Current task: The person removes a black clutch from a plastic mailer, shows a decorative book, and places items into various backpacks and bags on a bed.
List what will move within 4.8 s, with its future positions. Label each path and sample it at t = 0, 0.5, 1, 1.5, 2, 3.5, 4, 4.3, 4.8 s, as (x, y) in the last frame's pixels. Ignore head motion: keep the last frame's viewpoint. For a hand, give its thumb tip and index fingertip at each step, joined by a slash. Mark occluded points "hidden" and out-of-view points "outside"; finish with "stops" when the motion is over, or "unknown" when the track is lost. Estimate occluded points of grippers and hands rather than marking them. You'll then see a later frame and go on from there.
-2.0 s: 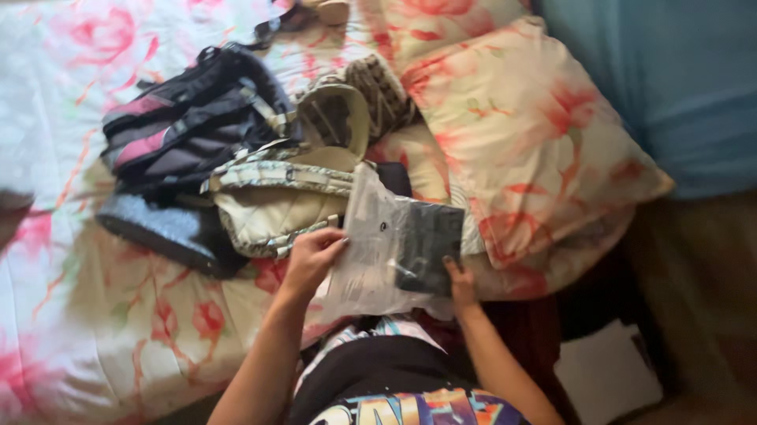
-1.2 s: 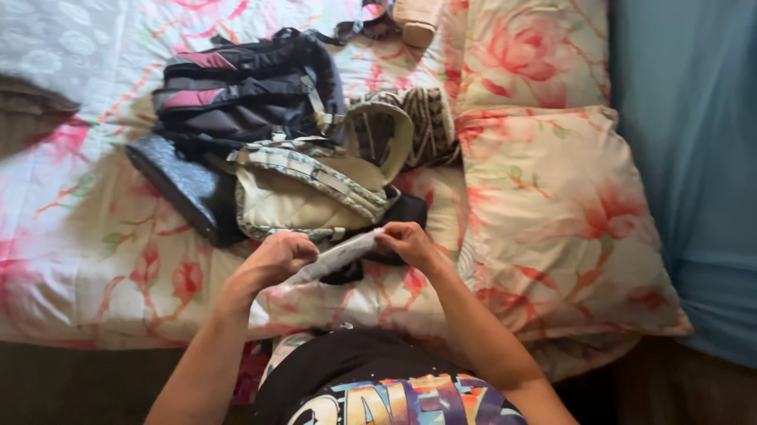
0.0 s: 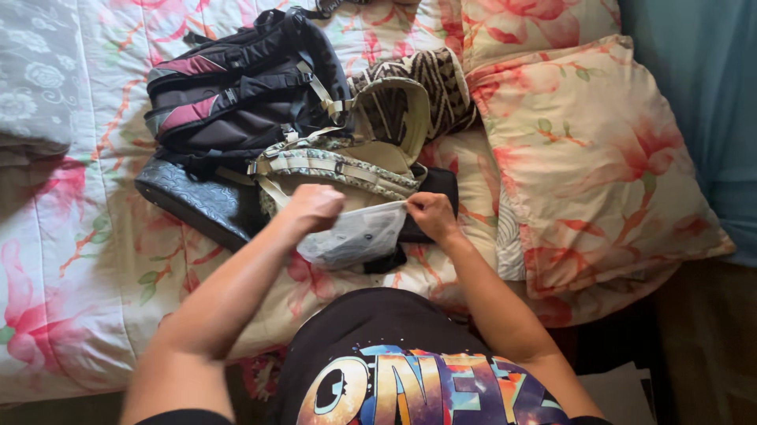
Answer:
translucent plastic zip bag: (354, 234) (354, 241) (358, 243) (365, 241) (363, 222) (337, 258) (375, 236) (395, 230) (402, 227)
book with black zippered cover: (352, 246) (355, 255) (359, 253) (365, 250) (366, 236) (387, 257) (375, 241) (358, 233) (370, 245)
left hand: (328, 212)/(328, 214) (290, 239)/(283, 231) (323, 238)/(318, 235) (357, 226)/(357, 224) (335, 195)/(333, 197) (383, 250)/(391, 242) (362, 250)/(357, 221) (345, 248)/(333, 219) (350, 252)/(330, 216)
right hand: (407, 204)/(409, 201) (410, 200)/(412, 197) (381, 229)/(376, 213) (387, 220)/(384, 218) (396, 242)/(395, 240) (412, 252)/(411, 225) (441, 214)/(442, 226) (450, 201)/(452, 212) (417, 186)/(402, 176)

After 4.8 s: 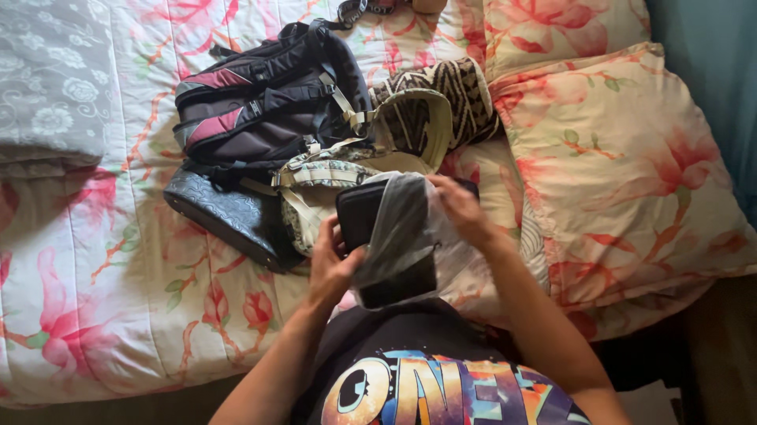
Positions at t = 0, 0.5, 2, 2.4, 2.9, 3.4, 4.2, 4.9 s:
translucent plastic zip bag: (420, 230) (420, 234) (500, 227) stops
book with black zippered cover: (387, 242) (373, 213) (411, 244) (412, 236) (424, 235) (430, 234) (436, 239) (435, 239)
left hand: (368, 247)/(352, 213) (349, 216)/(330, 215) (373, 232)/(370, 218) (363, 218)/(370, 218) (402, 232)/(379, 191) (404, 240)/(399, 233) (403, 232)/(410, 221) (406, 263)/(420, 231)
right hand: (436, 190)/(423, 182) (453, 190)/(450, 198) (416, 208)/(415, 182) (467, 218)/(455, 212) (452, 240)/(437, 223) (455, 239)/(442, 226) (464, 243)/(448, 230) (467, 242)/(447, 229)

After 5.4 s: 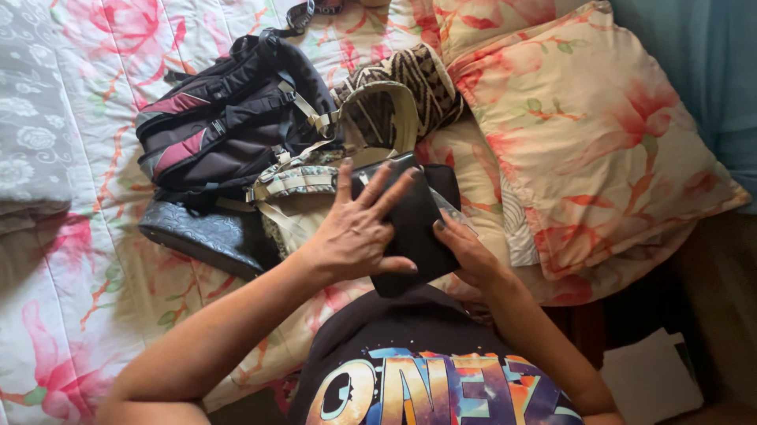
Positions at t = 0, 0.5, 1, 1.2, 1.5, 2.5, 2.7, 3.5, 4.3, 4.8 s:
book with black zippered cover: (406, 224) (386, 235) (392, 235) (392, 233) (390, 236) (438, 216) (454, 224) (424, 250) (425, 244) (416, 249)
left hand: (411, 267)/(378, 230) (392, 309)/(388, 283) (350, 207)/(365, 191) (356, 212)/(365, 197) (357, 206)/(354, 203) (448, 291)/(427, 216) (456, 305)/(460, 244) (423, 215)/(415, 173) (380, 238)/(386, 224) (369, 244)/(373, 233)
right hand: (438, 222)/(418, 211) (432, 226)/(408, 230) (426, 229)/(410, 217) (422, 231)/(408, 217) (417, 234)/(407, 214) (429, 249)/(429, 224) (498, 242)/(451, 221) (452, 248)/(424, 238) (431, 248)/(417, 237) (417, 261)/(413, 238)

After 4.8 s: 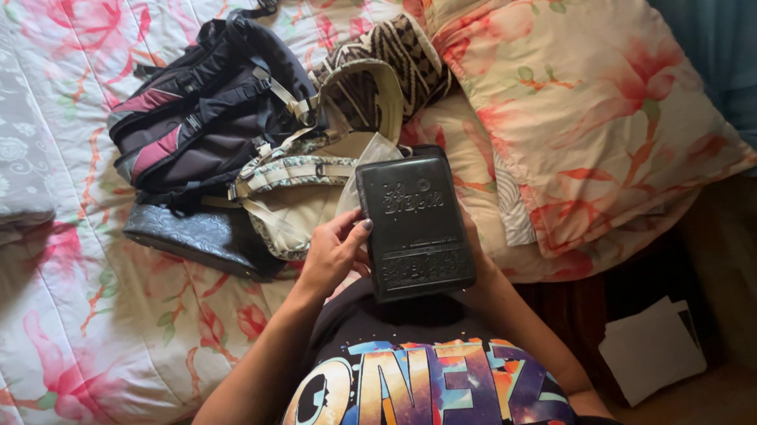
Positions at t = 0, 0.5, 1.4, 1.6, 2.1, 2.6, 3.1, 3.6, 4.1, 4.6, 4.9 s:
book with black zippered cover: (415, 227) (410, 219) (399, 240) (396, 241) (401, 237) (399, 220) (392, 231) (407, 252) (413, 252) (395, 234) (353, 207)
left hand: (366, 224)/(373, 213) (385, 267)/(358, 198) (365, 202)/(358, 187) (361, 195)/(359, 186) (347, 174)/(361, 185) (365, 213)/(364, 190) (358, 223)/(371, 191) (377, 238)/(391, 209) (389, 237)/(392, 217) (368, 219)/(376, 201) (318, 195)/(344, 195)
right hand: (415, 239)/(410, 216) (404, 249)/(408, 219) (433, 210)/(414, 218) (430, 211)/(413, 221) (417, 240)/(413, 231) (435, 207)/(414, 214) (430, 244)/(406, 233) (400, 191)/(393, 184) (425, 216)/(415, 201) (431, 216)/(435, 207) (429, 210)/(424, 200)

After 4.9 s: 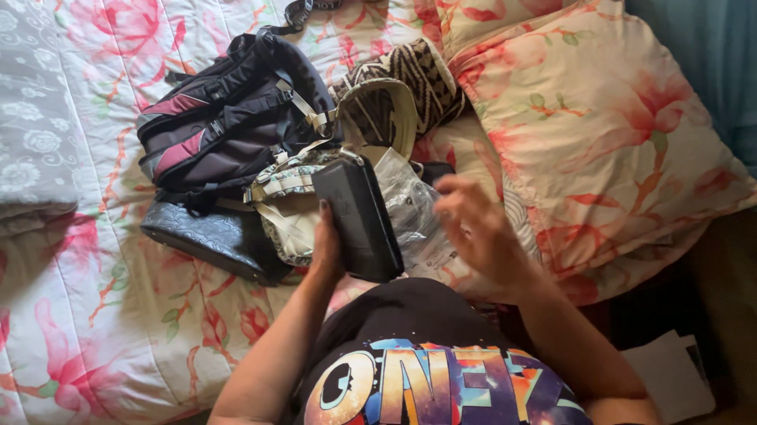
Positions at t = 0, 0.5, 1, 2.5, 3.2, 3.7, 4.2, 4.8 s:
book with black zippered cover: (358, 218) (369, 237) (343, 203) (415, 223) (394, 218) (387, 219) (392, 228) (392, 234)
left hand: (325, 205)/(350, 207) (337, 213)/(355, 221) (304, 203)/(332, 195) (383, 232)/(374, 171) (311, 211)/(348, 212) (305, 206)/(336, 208) (320, 226)/(339, 204) (312, 247)/(330, 211)
right hand: (438, 222)/(434, 211) (402, 206)/(396, 190) (409, 244)/(401, 238) (460, 198)/(412, 196) (476, 200)/(435, 195) (462, 200)/(425, 201) (440, 218)/(435, 198) (453, 231)/(448, 191)

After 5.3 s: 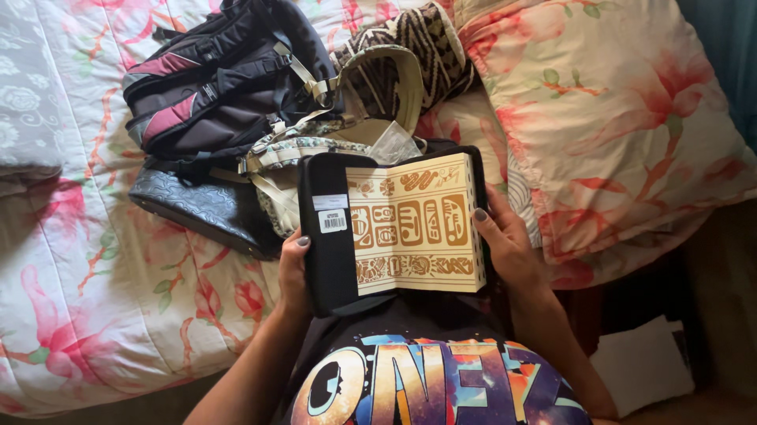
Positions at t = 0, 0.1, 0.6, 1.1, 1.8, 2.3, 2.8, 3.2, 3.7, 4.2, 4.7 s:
book with black zippered cover: (396, 228) (397, 229) (399, 234) (401, 235) (402, 233) (401, 230) (405, 230) (408, 229) stops
left hand: (303, 240)/(331, 223) (302, 238)/(331, 225) (303, 248)/(331, 237) (301, 251)/(330, 241) (297, 246)/(326, 240) (298, 243)/(327, 240) (301, 242)/(333, 238) (305, 241)/(338, 238) (306, 239)/(335, 241) (309, 239)/(339, 239) (309, 239)/(343, 237)
right hand: (476, 213)/(470, 182) (477, 214)/(471, 182) (480, 221)/(479, 183) (486, 222)/(484, 183) (489, 219)/(483, 178) (489, 216)/(481, 177) (492, 216)/(485, 178) (496, 215)/(489, 178) (499, 214)/(490, 180) (507, 211)/(496, 181) (507, 212)/(496, 181)

